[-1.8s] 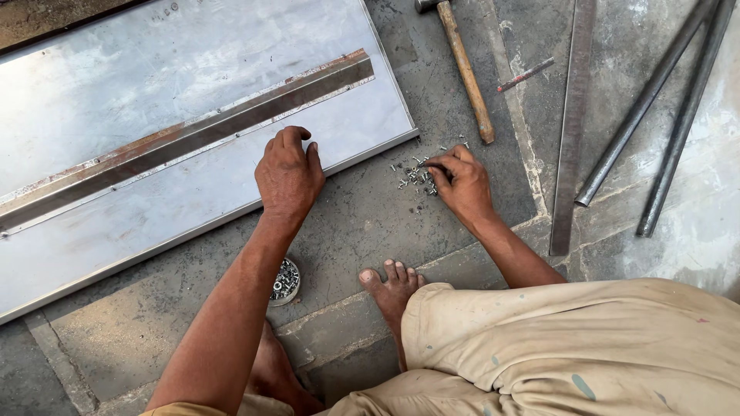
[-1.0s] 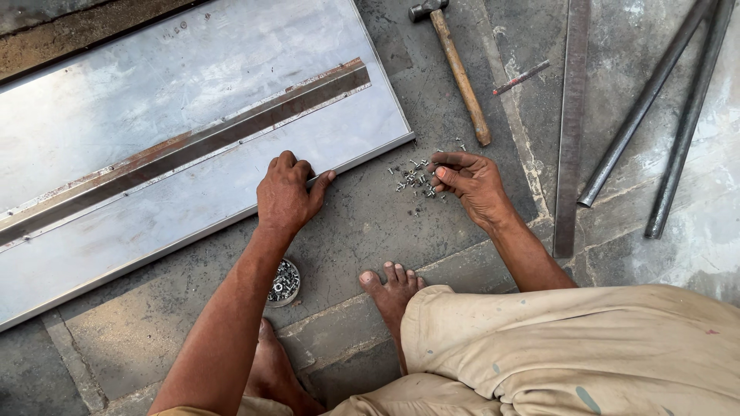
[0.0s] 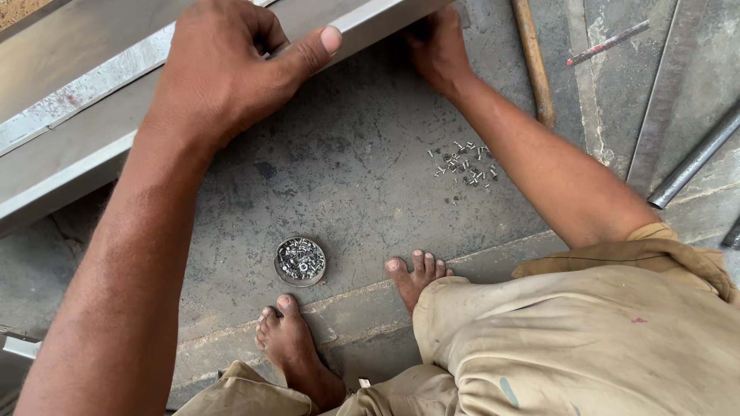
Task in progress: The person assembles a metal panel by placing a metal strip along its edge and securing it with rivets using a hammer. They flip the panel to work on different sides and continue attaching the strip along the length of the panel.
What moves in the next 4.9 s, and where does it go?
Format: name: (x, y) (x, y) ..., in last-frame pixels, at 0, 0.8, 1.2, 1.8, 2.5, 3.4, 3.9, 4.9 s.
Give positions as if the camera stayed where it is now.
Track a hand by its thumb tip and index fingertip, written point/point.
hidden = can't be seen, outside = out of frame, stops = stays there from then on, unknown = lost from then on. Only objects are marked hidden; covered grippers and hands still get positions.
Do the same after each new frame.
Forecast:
steel panel with reinforcing strip: (104, 75) (201, 115) (199, 108) (210, 116) (210, 116) (210, 116) (205, 116) (207, 130)
ball-peen hammer with wooden handle: (532, 52) (532, 52) (532, 52) (556, 25) (463, 97) (480, 68) (490, 42) (505, 44)
left hand: (336, 39)/(278, 69) (392, 177)/(353, 181) (389, 172)/(355, 176) (358, 10)/(357, 10) (360, 41)/(360, 40) (355, 38)/(354, 35) (346, 17)/(345, 16) (351, 26)/(351, 20)

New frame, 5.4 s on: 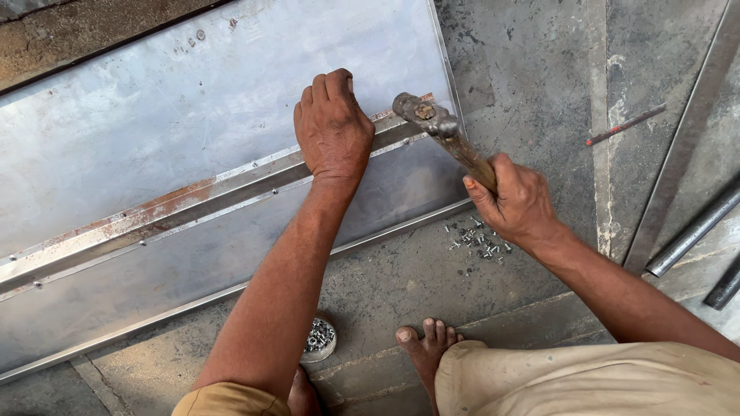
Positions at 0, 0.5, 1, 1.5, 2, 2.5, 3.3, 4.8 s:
steel panel with reinforcing strip: (202, 199) (202, 199) (192, 179) (156, 167) (154, 174) (179, 167) (199, 175) (199, 175)
ball-peen hammer with wooden handle: (458, 146) (456, 120) (470, 70) (430, 67) (417, 75) (468, 69) (480, 117) (459, 101)
left hand: (345, 89)/(345, 80) (344, 87)/(344, 80) (331, 63)/(331, 61) (253, 59)/(255, 60) (245, 75)/(249, 75) (295, 62)/(298, 62) (313, 80)/(316, 74) (316, 76)/(319, 72)
right hand: (466, 177)/(485, 174) (461, 162)/(484, 168) (448, 126)/(463, 124) (398, 131)/(417, 119) (384, 141)/(402, 130) (427, 125)/(447, 113) (472, 153)/(489, 158) (451, 145)/(470, 152)

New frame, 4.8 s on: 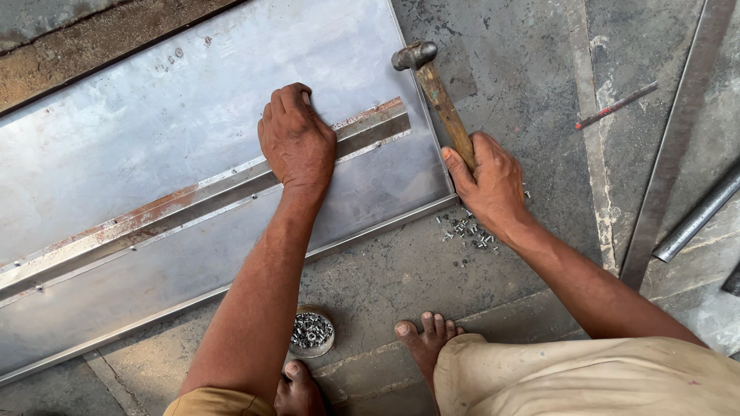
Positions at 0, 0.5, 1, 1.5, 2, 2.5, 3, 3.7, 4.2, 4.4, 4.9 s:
steel panel with reinforcing strip: (191, 205) (189, 198) (188, 198) (167, 201) stops
ball-peen hammer with wooden handle: (446, 113) (452, 81) (452, 80) (477, 111) (432, 125) (455, 124) (458, 89) (442, 82) (442, 85) (441, 82) (494, 85)
small steel nut: hidden hidden hidden hidden hidden hidden hidden (349, 83) (357, 73) (360, 69) (367, 59)
left hand: (303, 99)/(305, 95) (300, 87)/(303, 87) (296, 85)/(299, 83) (300, 95)/(302, 93) (298, 98)/(300, 96) (295, 100)/(298, 96) (330, 89)/(328, 87) (351, 82)/(349, 78) (364, 79)/(352, 79) (365, 79)/(353, 77) (352, 60)/(362, 55)
right hand: (442, 157)/(461, 163) (431, 137)/(446, 132) (429, 136)/(444, 130) (462, 154)/(478, 161) (447, 168)/(468, 173) (456, 165)/(474, 170) (455, 127)/(469, 149) (442, 120)/(456, 140) (442, 121)/(454, 141) (441, 120)/(453, 140) (481, 151)/(486, 132)

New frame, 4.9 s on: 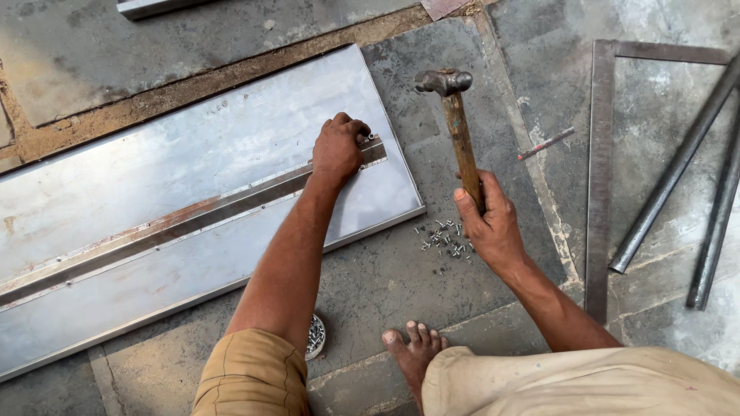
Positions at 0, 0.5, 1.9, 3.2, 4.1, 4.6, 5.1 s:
ball-peen hammer with wooden handle: (462, 147) (473, 158) (478, 179) (465, 176) (456, 170) (451, 167) (438, 185)
left hand: (358, 138)/(367, 135) (356, 133)/(365, 126) (345, 156)/(372, 141) (345, 157)/(368, 141) (339, 162)/(348, 132) (343, 151)/(358, 130) (354, 140)/(357, 135)
right hand: (457, 195)/(461, 183) (468, 218)/(475, 197) (467, 235)/(470, 242) (461, 231)/(465, 237) (682, 256)/(643, 232) (454, 211)/(466, 225) (442, 226)/(450, 243)

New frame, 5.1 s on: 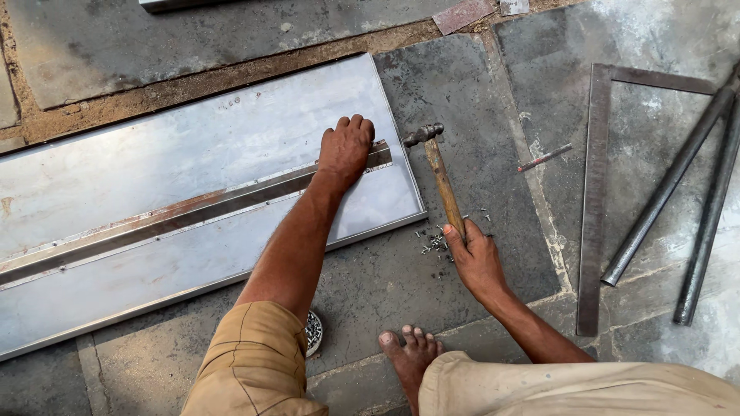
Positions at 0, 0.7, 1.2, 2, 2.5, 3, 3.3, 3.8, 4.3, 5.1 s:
ball-peen hammer with wooden handle: (444, 187) (449, 188) (498, 187) (477, 160) (426, 184) (418, 190) (566, 231) (517, 225) (421, 192) (418, 312)
left hand: (364, 140)/(368, 136) (375, 144)/(376, 141) (355, 161)/(361, 137) (379, 145)/(372, 138) (345, 156)/(345, 144) (347, 168)/(349, 154) (349, 172)/(351, 157) (349, 169)/(351, 155) (348, 169)/(352, 157) (338, 132)/(342, 134)
right hand: (446, 227)/(453, 245) (449, 231)/(456, 249) (462, 223)/(470, 221) (473, 225)/(477, 236) (444, 240)/(458, 248) (448, 254)/(459, 258) (494, 257)/(496, 253) (478, 260)/(485, 256) (448, 255)/(459, 254) (439, 344)/(436, 349)

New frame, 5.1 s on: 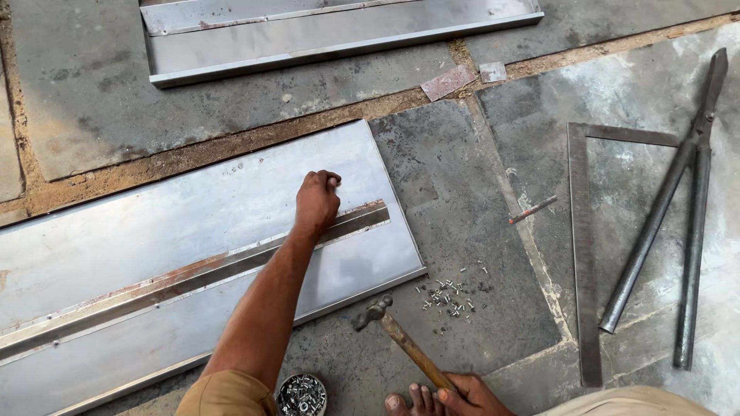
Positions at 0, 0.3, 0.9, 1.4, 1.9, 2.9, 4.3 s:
steel panel with reinforcing strip: (206, 274) (206, 274) (168, 281) (209, 199) (360, 63) (328, 167) (180, 78)
ball-peen hammer with wooden handle: (416, 356) (408, 373) outside stops
left hand: (331, 180)/(335, 182) (227, 211)/(237, 218) (138, 372)/(113, 336) (123, 246)/(120, 241) (189, 125)/(140, 75) (246, 165)/(192, 103) (251, 102)/(238, 103)
right hand: (438, 386)/(436, 392) (428, 403)/(437, 393) (378, 278)/(382, 260) (476, 161)/(485, 158) (509, 132)/(592, 113) (344, 258)/(325, 211) (433, 153)/(413, 107)

